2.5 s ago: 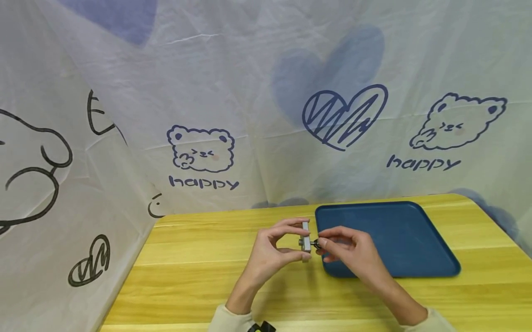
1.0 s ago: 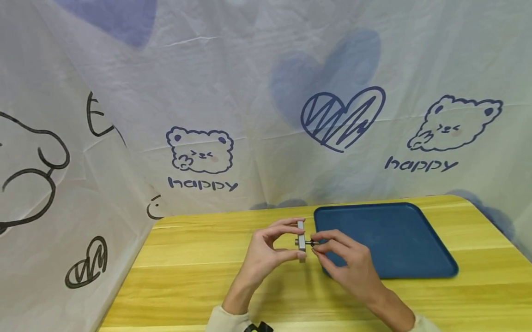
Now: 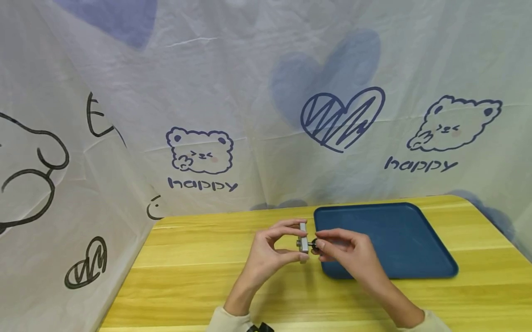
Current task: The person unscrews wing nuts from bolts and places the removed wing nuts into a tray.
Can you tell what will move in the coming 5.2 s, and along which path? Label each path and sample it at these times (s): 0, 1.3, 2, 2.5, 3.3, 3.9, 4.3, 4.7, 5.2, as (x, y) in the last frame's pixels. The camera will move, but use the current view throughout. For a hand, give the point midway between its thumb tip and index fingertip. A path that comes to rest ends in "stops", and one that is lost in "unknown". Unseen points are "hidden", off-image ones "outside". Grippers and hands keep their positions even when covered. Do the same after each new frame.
right hand: (313, 234) (309, 244) (309, 241) (312, 235) (313, 239) (310, 245) (308, 249) (312, 238) (311, 237)

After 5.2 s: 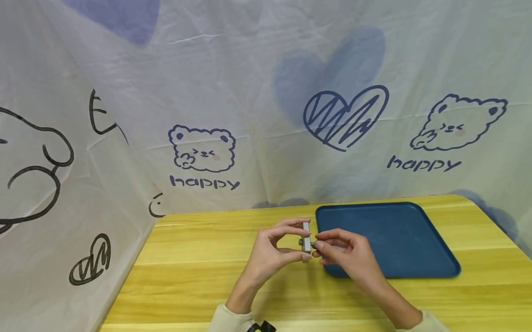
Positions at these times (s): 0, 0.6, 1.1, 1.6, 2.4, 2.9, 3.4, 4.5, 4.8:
right hand: (312, 236) (313, 239) (311, 246) (309, 247) (313, 235) (314, 237) (315, 243) (316, 230) (313, 234)

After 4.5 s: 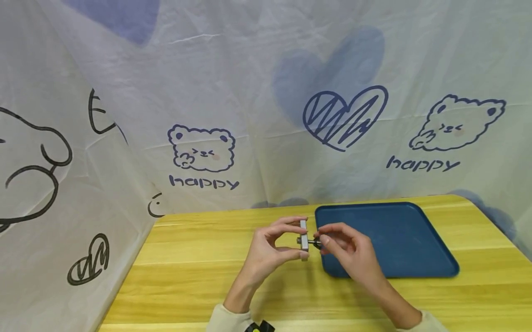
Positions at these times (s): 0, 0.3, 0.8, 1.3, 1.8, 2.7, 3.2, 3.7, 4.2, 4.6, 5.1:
right hand: (316, 230) (313, 234) (312, 237) (314, 242) (312, 247) (313, 236) (314, 237) (312, 247) (312, 239) (313, 234) (313, 238)

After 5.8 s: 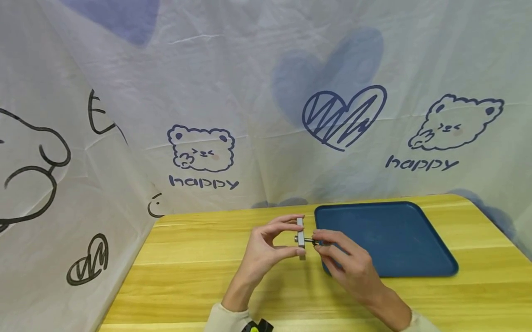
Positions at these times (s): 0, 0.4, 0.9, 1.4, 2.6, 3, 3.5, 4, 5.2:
right hand: (311, 247) (311, 241) (314, 232) (313, 236) (312, 237) (315, 231) (314, 234) (314, 237) (309, 246)

